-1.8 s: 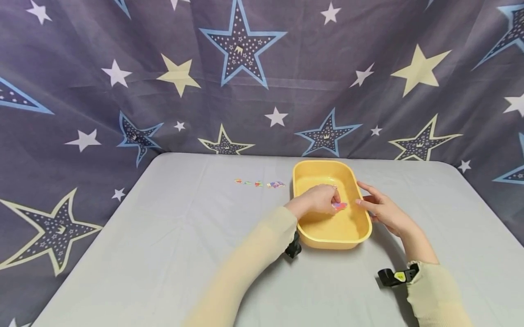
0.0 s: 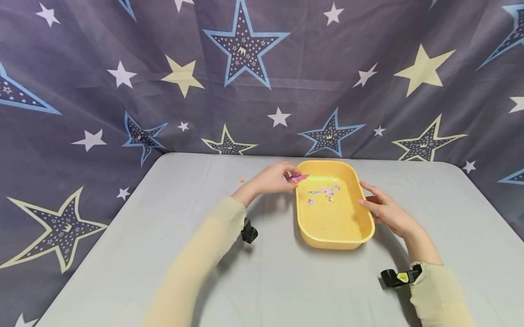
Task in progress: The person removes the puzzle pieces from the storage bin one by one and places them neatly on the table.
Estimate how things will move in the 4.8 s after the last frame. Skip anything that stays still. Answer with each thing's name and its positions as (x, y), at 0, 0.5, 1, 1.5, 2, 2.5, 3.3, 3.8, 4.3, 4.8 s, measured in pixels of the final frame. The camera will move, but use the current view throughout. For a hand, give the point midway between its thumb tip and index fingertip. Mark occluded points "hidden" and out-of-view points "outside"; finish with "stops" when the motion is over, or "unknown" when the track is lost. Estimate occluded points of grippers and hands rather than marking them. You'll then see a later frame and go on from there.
large red and purple puzzle piece: (298, 178) (274, 175) (246, 172) (229, 177) (227, 179) stops
left hand: (293, 180) (270, 178) (242, 174) (225, 179) (221, 179) (221, 179) (247, 174) (280, 174) (310, 182) (317, 195)

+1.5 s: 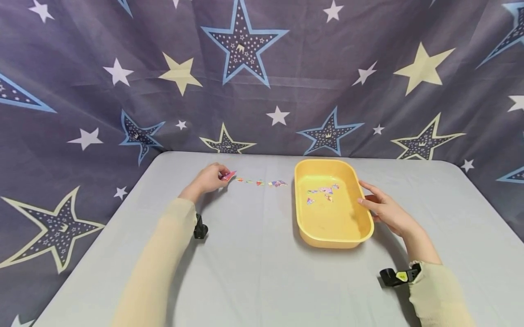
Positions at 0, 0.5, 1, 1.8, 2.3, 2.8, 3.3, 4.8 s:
left hand: (224, 178) (220, 178) (219, 178) (246, 173) (279, 173) (310, 181) (317, 194) (304, 196)

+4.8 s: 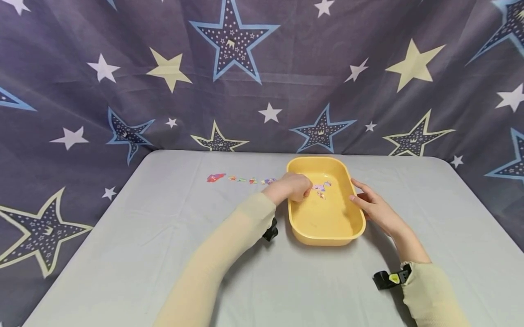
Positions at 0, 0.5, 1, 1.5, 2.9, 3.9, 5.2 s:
small purple puzzle piece: hidden hidden (309, 192) (308, 186) (269, 186) (270, 189) hidden
left hand: (297, 194) (296, 195) (302, 191) (304, 187) (265, 187) (267, 185) (319, 189)

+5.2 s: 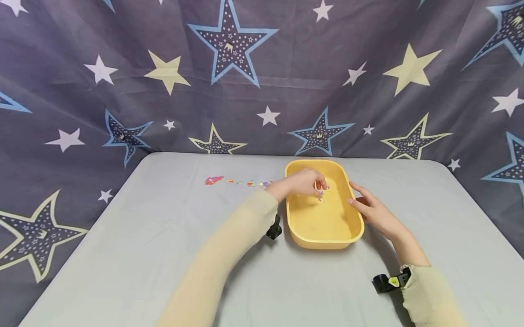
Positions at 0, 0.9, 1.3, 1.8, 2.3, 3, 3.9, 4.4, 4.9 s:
small orange and white puzzle piece: (320, 199) (320, 200) (321, 201) (321, 190) (310, 181) (290, 179) (258, 187) (253, 190) (252, 192)
left hand: (317, 192) (314, 199) (315, 199) (315, 191) (305, 182) (285, 178) (253, 187) stops

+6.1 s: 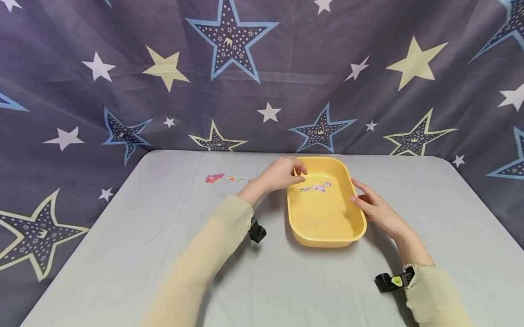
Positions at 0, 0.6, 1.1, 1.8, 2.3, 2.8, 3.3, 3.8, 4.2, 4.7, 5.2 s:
long thin multicolored puzzle piece: (306, 189) (309, 189) (311, 189) (312, 190) (314, 187) (307, 181) (291, 179) (269, 181) (252, 185) (240, 190) (239, 188)
left hand: (300, 177) (306, 185) (303, 189) (302, 192) (306, 187) (299, 180) (285, 178) (261, 180) (245, 185) (233, 189) (232, 188)

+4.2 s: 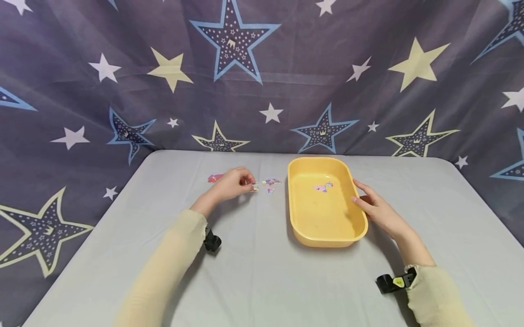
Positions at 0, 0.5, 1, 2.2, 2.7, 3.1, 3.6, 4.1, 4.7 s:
long thin multicolored puzzle piece: (254, 185) (242, 189) (241, 188) hidden (237, 189) stops
left hand: (247, 185) (235, 188) (234, 188) (270, 177) (295, 177) (309, 185) (317, 186) (313, 191) (310, 191)

